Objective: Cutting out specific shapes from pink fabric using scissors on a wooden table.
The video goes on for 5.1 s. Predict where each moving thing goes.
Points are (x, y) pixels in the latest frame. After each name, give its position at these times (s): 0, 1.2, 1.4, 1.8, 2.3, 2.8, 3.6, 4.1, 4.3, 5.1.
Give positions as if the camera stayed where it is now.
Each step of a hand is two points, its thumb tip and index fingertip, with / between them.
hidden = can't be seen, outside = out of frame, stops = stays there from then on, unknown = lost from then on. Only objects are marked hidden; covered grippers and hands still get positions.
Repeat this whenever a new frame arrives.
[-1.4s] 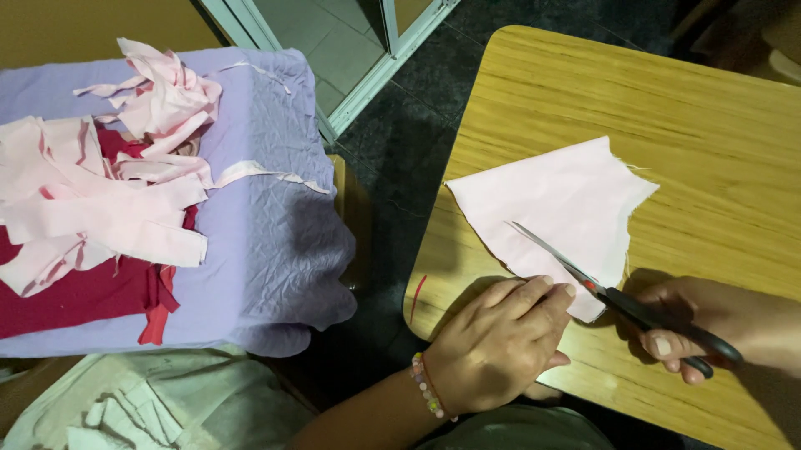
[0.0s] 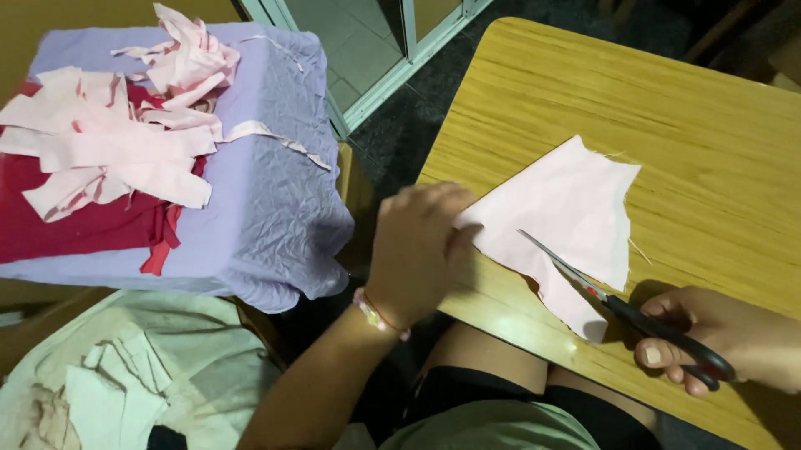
black and red scissors: (605, 297) (613, 314) (615, 312) (618, 307) (619, 307) (605, 304) (595, 295) (630, 257) (638, 242) (664, 240)
folded pink fabric piece: (563, 219) (576, 259) (576, 260) (574, 254) (570, 252) (562, 251) (559, 258) (592, 217) (613, 186) (653, 172)
left hand: (479, 228)/(472, 200) (572, 382)/(577, 336) (579, 384)/(578, 336) (581, 383)/(582, 329) (581, 380)/(583, 328) (579, 382)/(585, 330) (561, 386)/(551, 341) (542, 207)/(555, 198) (590, 173)/(591, 150) (642, 147)/(631, 126)
right hand: (631, 352)/(658, 355) (648, 377)/(672, 362) (652, 378)/(682, 356) (661, 377)/(693, 343) (659, 373)/(691, 346) (644, 366)/(668, 345) (633, 357)/(671, 333) (638, 322)/(660, 316) (630, 306)/(659, 310) (685, 329)/(637, 300)

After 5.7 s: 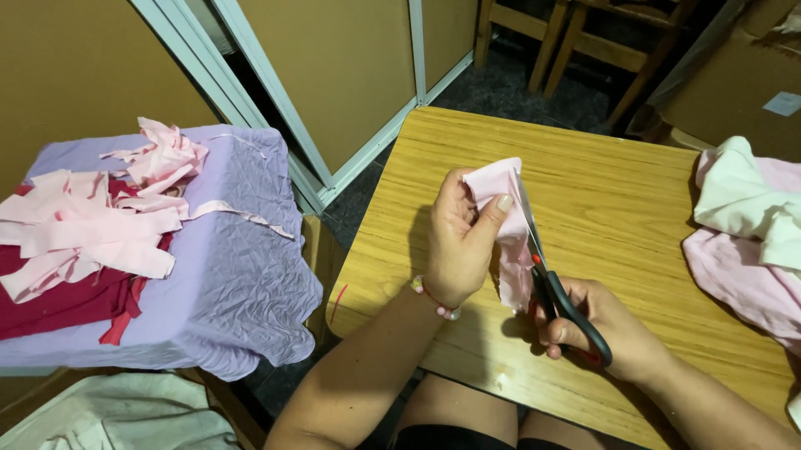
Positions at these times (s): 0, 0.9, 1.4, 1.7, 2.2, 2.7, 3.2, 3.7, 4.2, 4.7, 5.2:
black and red scissors: (538, 262) (538, 259) (542, 259) (545, 256) (540, 264) (545, 263) (553, 261) (653, 206) (645, 187) (637, 170) (630, 153)
folded pink fabric piece: (507, 215) (514, 228) (521, 233) (526, 239) (519, 240) (526, 243) (532, 249) (573, 250) (573, 250) (573, 250) (576, 244)
pink fabric strip: hidden hidden hidden hidden hidden hidden hidden (534, 285) (217, 179) (119, 215) (116, 223)
left hand: (508, 199)/(494, 179) (515, 202)/(505, 201) (521, 211)/(511, 209) (527, 215)/(518, 214) (519, 204)/(520, 209) (528, 213)/(522, 222) (537, 223)/(531, 234) (540, 232)/(545, 219) (217, 130)/(202, 123) (107, 173)/(45, 166) (517, 203)/(552, 201)
right hand: (543, 330)/(542, 322) (543, 329)/(536, 318) (536, 328)/(538, 320) (540, 325)/(545, 316) (538, 337)/(544, 325) (548, 336)/(545, 324) (567, 334)/(547, 324) (572, 270)/(569, 225) unknown

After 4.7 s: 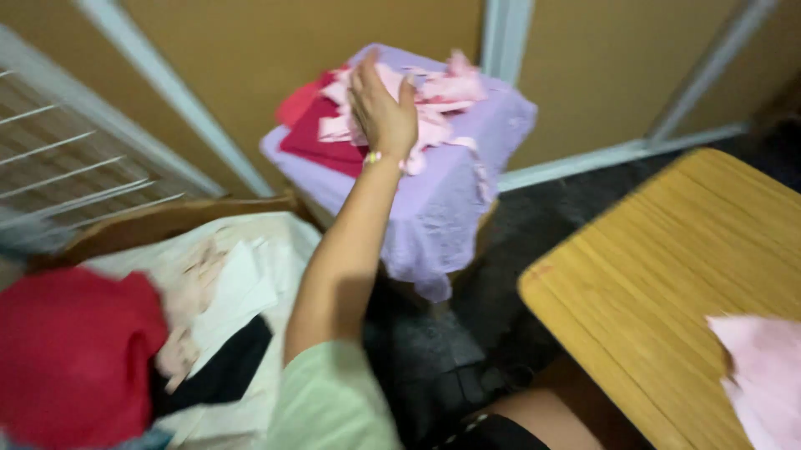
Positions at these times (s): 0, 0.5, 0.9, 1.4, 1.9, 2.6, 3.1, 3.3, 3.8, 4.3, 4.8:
black and red scissors: outside outside outside outside outside (793, 402) (778, 403) (771, 402) (783, 406) (791, 405) (793, 402)
folded pink fabric piece: (766, 375) outside outside outside outside outside outside outside outside outside outside
pink fabric strip: (413, 115) (434, 119) stops
left hand: (410, 81)/(381, 58) outside (798, 318)/outside outside outside outside outside outside outside outside outside

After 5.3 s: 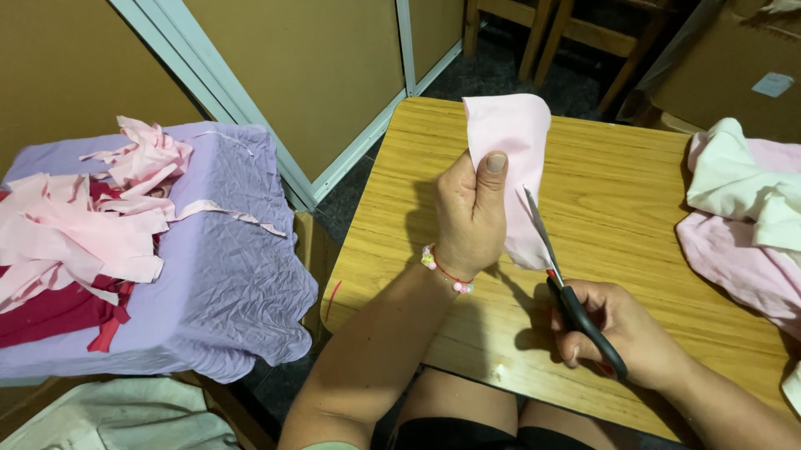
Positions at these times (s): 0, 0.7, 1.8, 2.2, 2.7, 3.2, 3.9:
black and red scissors: (553, 275) (560, 279) (569, 269) (574, 274) (581, 274) (573, 269) (572, 263)
folded pink fabric piece: (517, 169) (524, 186) (541, 210) (544, 217) (553, 223) (547, 224) (547, 228)
left hand: (496, 158)/(499, 187) (510, 172)/(518, 194) (532, 178)/(531, 200) (536, 184)/(541, 195) (549, 193)/(558, 192) (541, 181)/(538, 164) (550, 184)/(539, 183)
right hand: (548, 354)/(560, 330) (553, 353)/(555, 328) (572, 344)/(557, 325) (557, 345)/(559, 326) (587, 344)/(561, 321) (550, 333)/(570, 324) (564, 335)/(569, 323)

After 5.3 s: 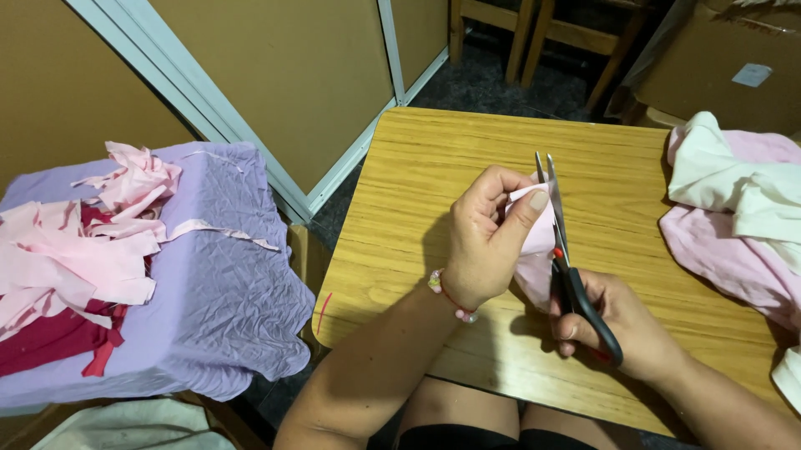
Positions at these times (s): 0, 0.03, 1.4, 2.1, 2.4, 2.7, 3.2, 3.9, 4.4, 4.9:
black and red scissors: (559, 255) (559, 255) (573, 243) (612, 206) (627, 191) (643, 177) (643, 191) (662, 188) (680, 181) (548, 253)
folded pink fabric piece: (537, 236) (537, 236) (553, 234) (530, 218) (530, 218) (530, 218) (521, 241) (550, 248) (563, 229) (484, 122)
pink fabric strip: hidden hidden hidden (175, 208) (114, 247) (85, 263) stops
left hand: (541, 194)/(534, 199) (541, 194)/(534, 199) (554, 191)/(550, 194) (126, 167)/(112, 155) (43, 220)/outside (337, 189)/(335, 172) (508, 227)/(501, 209) (548, 247)/(554, 189) (557, 215)/(553, 225) (458, 134)/(465, 112)
right hand: (552, 326)/(559, 316) (549, 324)/(560, 317) (589, 306)/(571, 316) unknown

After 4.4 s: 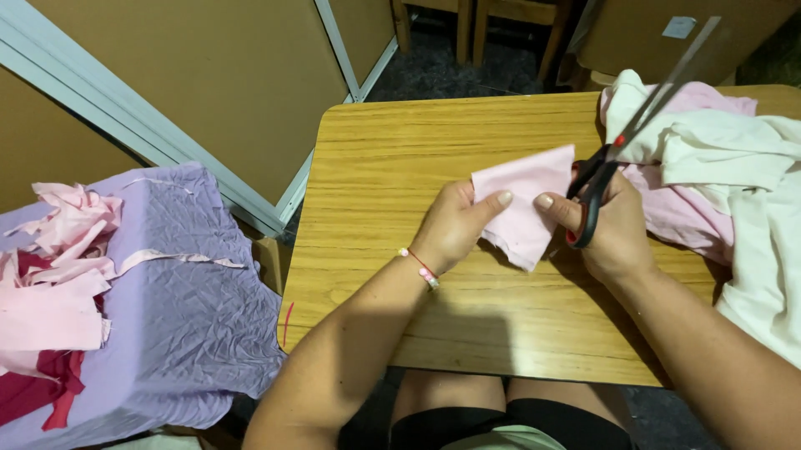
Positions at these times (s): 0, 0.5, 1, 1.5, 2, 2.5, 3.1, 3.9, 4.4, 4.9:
black and red scissors: (618, 143) (504, 231) (478, 232) (479, 214) (484, 218) (490, 218) (490, 214) (491, 213) (493, 206) (493, 206)
folded pink fabric piece: (524, 204) (429, 109) (419, 107) (434, 115) (433, 113) (435, 116) (449, 114) (457, 122) (470, 127) (475, 132)
left hand: (511, 192)/(509, 202) (395, 126)/(400, 103) (389, 127)/(384, 101) (404, 131)/(398, 102) (407, 132)/(403, 108) (409, 132)/(396, 98) (423, 137)/(409, 101) (437, 142)/(418, 98) (452, 150)/(436, 104) (457, 154)/(440, 107)
right hand: (543, 195)/(561, 183) (550, 287)/(502, 286) (508, 301)/(493, 287) (485, 281)/(485, 267) (488, 288)/(496, 271) (489, 285)/(503, 276) (490, 283)/(502, 274) (487, 278)/(499, 270) (484, 274)/(497, 267) (494, 277)/(494, 260)

